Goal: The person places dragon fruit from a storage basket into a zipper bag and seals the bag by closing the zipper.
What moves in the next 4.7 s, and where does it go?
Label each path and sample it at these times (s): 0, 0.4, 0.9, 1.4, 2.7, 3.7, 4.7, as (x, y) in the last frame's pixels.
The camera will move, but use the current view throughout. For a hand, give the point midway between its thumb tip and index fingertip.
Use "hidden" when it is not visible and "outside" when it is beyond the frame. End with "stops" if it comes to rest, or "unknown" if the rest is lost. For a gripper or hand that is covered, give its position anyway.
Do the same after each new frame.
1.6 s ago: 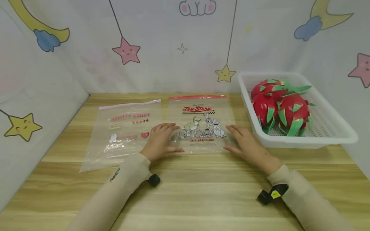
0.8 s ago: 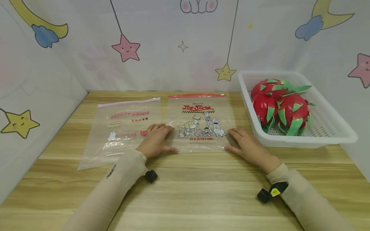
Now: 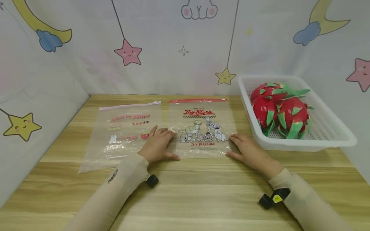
clear Toy Story bag with red zipper: (201, 127) (201, 129) (202, 133) (203, 136) (206, 150) (209, 159) (210, 173)
left hand: (176, 146) (176, 148) (178, 153) (177, 155) (176, 168) (174, 179) (174, 196)
right hand: (224, 145) (225, 146) (227, 151) (228, 156) (235, 174) (238, 186) (239, 193)

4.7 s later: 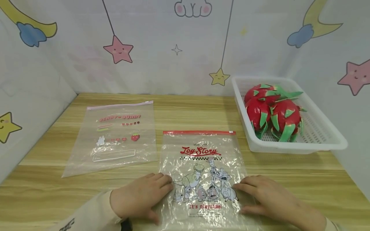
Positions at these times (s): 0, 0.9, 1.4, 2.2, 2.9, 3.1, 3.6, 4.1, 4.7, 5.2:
clear Toy Story bag with red zipper: (202, 176) (202, 175) (202, 175) (201, 175) (199, 173) (198, 173) (198, 175) (197, 175) (191, 168) (192, 159)
left hand: (165, 201) (165, 170) (164, 150) (163, 134) (161, 135) (161, 135) (160, 134) (160, 131) (153, 119) (146, 110)
right hand: (231, 197) (230, 163) (223, 147) (216, 133) (218, 132) (218, 132) (218, 133) (215, 132) (213, 128) (226, 115)

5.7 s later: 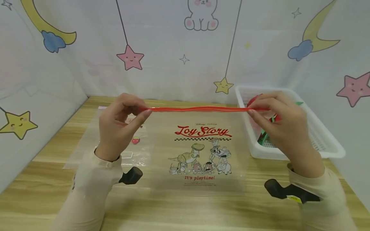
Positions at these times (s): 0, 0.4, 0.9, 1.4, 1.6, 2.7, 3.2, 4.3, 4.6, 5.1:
clear Toy Story bag with red zipper: (201, 153) (205, 153) (206, 154) (207, 155) (207, 154) (197, 163) (197, 164) (194, 168) (192, 169) (191, 170)
left hand: (147, 109) (152, 113) (161, 118) (164, 121) (165, 120) (168, 121) (171, 125) (178, 131) (179, 132) (180, 135)
right hand: (245, 109) (250, 115) (249, 121) (249, 125) (249, 126) (236, 135) (233, 139) (218, 149) (213, 151) (209, 151)

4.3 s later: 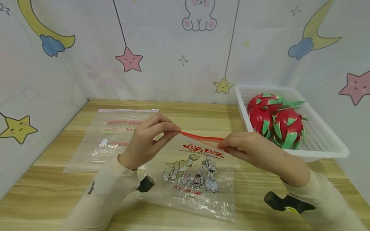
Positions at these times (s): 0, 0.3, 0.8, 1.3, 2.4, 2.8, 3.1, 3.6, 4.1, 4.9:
clear Toy Story bag with red zipper: (194, 170) (192, 172) (191, 172) (189, 173) (197, 161) (204, 159) (205, 161) (199, 171) (193, 172) (193, 171)
left hand: (176, 133) (177, 134) (179, 137) (181, 143) (182, 149) (178, 147) (177, 147) (180, 147) (179, 144) (178, 140)
right hand: (218, 150) (213, 153) (209, 153) (206, 151) (208, 149) (210, 151) (207, 157) (206, 161) (206, 158) (212, 153)

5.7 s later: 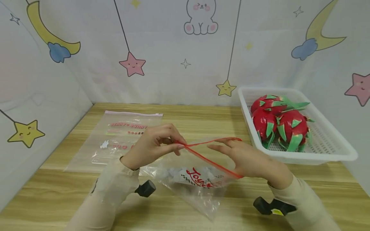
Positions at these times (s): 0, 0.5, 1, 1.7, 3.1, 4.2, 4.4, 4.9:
left hand: (181, 147) (180, 148) (181, 143) (181, 139) (183, 147) stops
right hand: (209, 161) (210, 164) (210, 161) (215, 154) (213, 151) (234, 140) (240, 135) (258, 121)

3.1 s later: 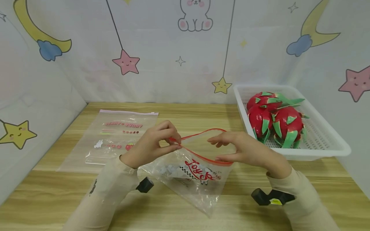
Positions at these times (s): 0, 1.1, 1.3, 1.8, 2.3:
right hand: (209, 150) (229, 138) (235, 133) (254, 119) (262, 115)

